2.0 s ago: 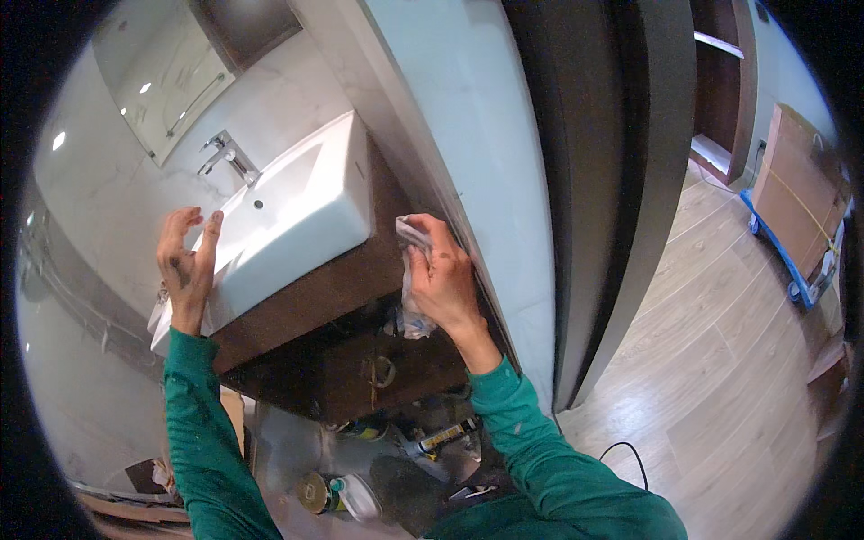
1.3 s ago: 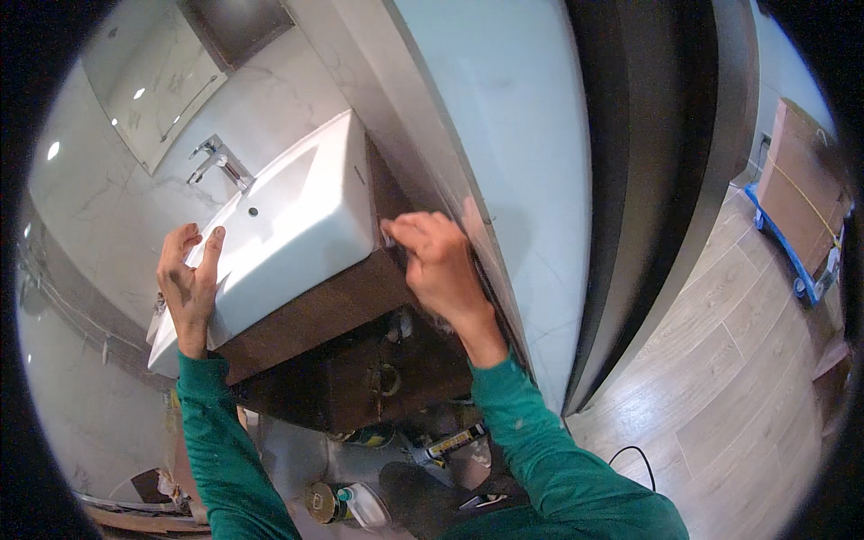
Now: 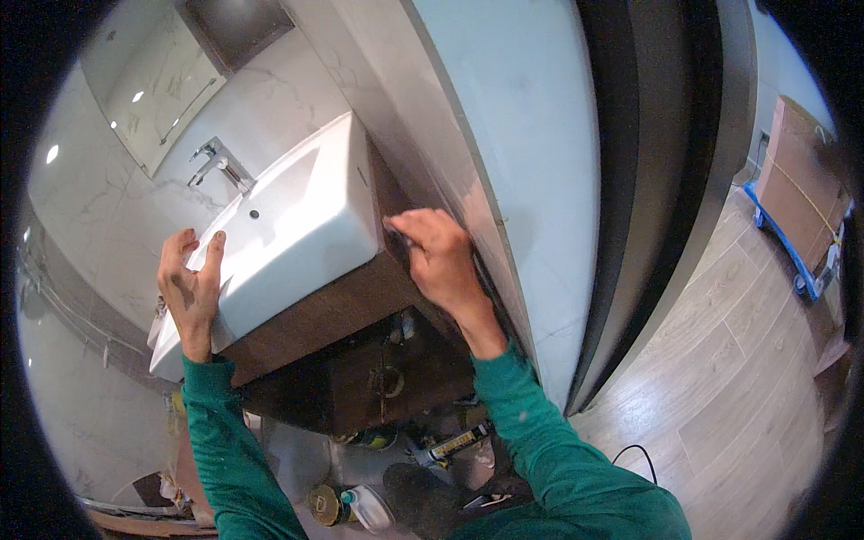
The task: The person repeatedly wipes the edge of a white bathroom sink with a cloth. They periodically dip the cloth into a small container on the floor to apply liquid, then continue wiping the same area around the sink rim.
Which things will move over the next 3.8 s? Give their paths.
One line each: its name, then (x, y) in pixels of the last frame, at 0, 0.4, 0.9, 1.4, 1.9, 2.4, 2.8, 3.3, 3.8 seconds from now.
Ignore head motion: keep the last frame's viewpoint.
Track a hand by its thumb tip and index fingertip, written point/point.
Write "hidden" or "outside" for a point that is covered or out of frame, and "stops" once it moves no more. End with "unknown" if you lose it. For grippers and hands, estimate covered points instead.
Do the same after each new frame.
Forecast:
stained white cloth: (397, 238) (396, 238) (392, 231) (393, 228) (417, 277) (388, 221) (394, 241) (400, 248) (389, 247)
right hand: (414, 234)/(393, 216) (416, 237)/(393, 220) (411, 234)/(392, 216) (409, 235)/(390, 221) (425, 265)/(401, 244) (402, 223)/(381, 201) (411, 244)/(387, 226) (411, 249)/(390, 228) (407, 248)/(388, 234)

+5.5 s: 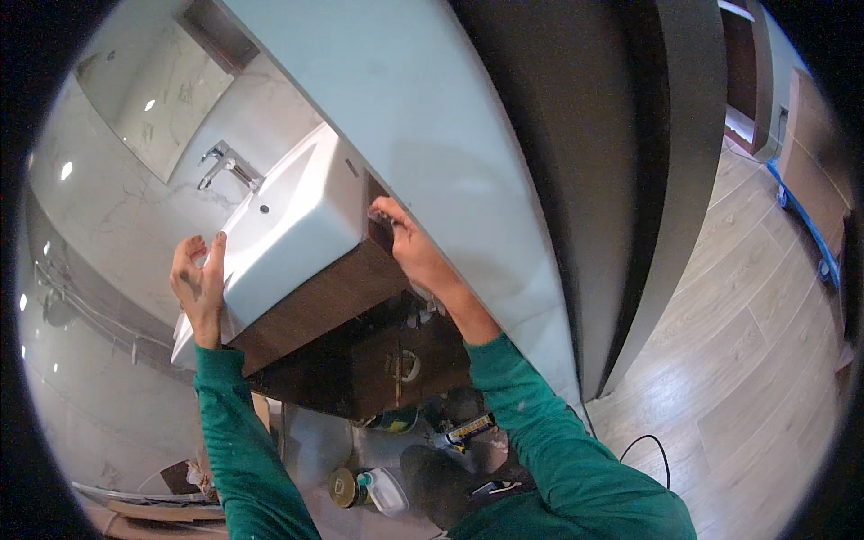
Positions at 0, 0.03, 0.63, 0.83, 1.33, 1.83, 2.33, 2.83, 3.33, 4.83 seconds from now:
stained white cloth: (383, 223) (382, 217) (380, 226) (411, 282) (415, 250) (394, 235) (387, 219) (406, 269) (419, 270) (460, 374)
left hand: (218, 234)/(199, 238) (218, 234)/(199, 238) (216, 229)/(199, 234) (213, 231)/(198, 236) (254, 197)/(237, 168) (335, 254)/(322, 156) (346, 242)/(304, 132) (340, 244)/(301, 129) (343, 234)/(303, 130) (388, 273)/(369, 207)
right hand: (390, 209)/(376, 201) (391, 209)/(377, 201) (396, 211)/(374, 205) (423, 275)/(401, 264) (418, 245)/(410, 223) (408, 229)/(388, 210) (403, 231)/(379, 210) (408, 260)/(379, 231) (399, 203)/(376, 186) (435, 350)/(409, 334)

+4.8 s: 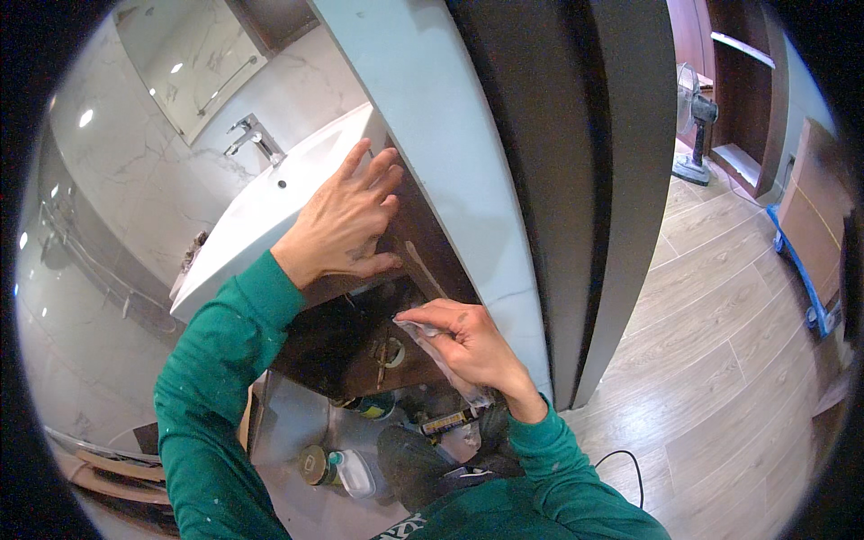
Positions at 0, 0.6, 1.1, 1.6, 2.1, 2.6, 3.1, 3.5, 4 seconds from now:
stained white cloth: (443, 358) (442, 359) (440, 351) (410, 237) (403, 232) (447, 347) (417, 330) (447, 353) (449, 354)
left hand: (392, 261)/(384, 200) (396, 262)/(382, 208) (387, 265)/(375, 215) (278, 188)/(256, 161) (275, 184)/(256, 164) (265, 185)/(252, 168) (272, 193)/(239, 162) (390, 237)/(336, 168) (372, 265)/(363, 227)
right hand: (423, 334)/(403, 316) (426, 327)/(407, 314) (432, 318)/(412, 300) (414, 241)/(402, 218) (411, 231)/(391, 210) (436, 320)/(438, 283) (400, 308)/(409, 256) (431, 336)/(425, 316) (431, 337)/(424, 319)

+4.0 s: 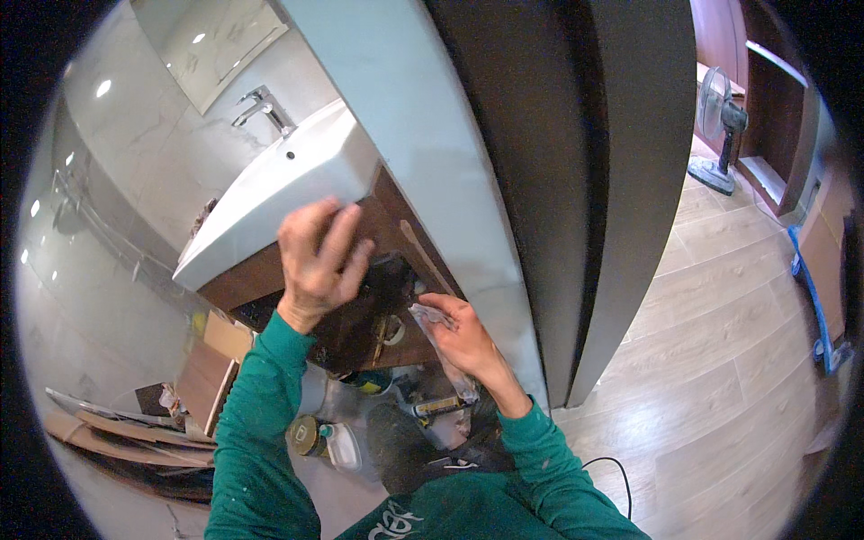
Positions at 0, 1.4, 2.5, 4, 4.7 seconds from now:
stained white cloth: (440, 340) (432, 385) (313, 451) hidden (411, 437)
white plastic jug: (343, 447) (343, 447) (366, 431) (333, 455) (312, 456)
teal jug cap: (325, 431) (325, 431) (351, 413) (331, 435) hidden
left hand: (365, 243)/(354, 204) (266, 393)/(265, 389) (349, 416)/(344, 405) (342, 441)/(334, 434) (331, 439)/(330, 432)
right hand: (423, 320)/(419, 301) (418, 321)/(408, 319) (327, 492)/(288, 472) (372, 414)/(360, 413) (364, 428)/(360, 429)

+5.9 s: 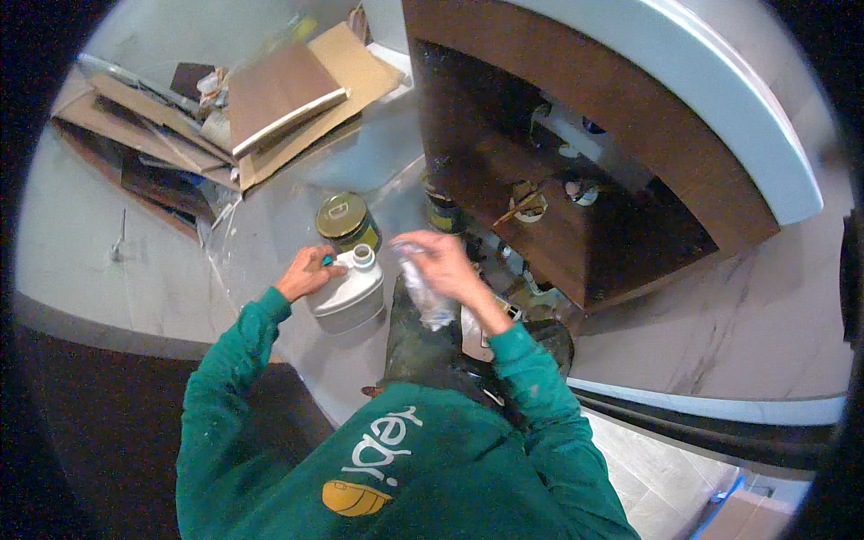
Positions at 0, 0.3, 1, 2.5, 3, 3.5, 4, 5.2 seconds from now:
stained white cloth: (427, 293) (553, 338) (624, 405) (623, 396) (677, 367) (757, 208) (745, 155) (739, 142)
white plastic jug: (348, 290) (365, 276) stops
teal jug cap: (327, 261) (347, 258) hidden hidden (382, 291) (382, 291) hidden hidden
left hand: (343, 272)/(332, 264) (364, 262)/(353, 258) (376, 237)/(363, 232) (377, 207)/(384, 187) unknown
right hand: (404, 250)/(395, 240) (565, 282)/(556, 268) (662, 359)/(654, 345) (644, 348)/(636, 328) (721, 340)/(734, 321) (755, 220)/(766, 208) (747, 155)/(753, 148) (741, 141)/(745, 132)

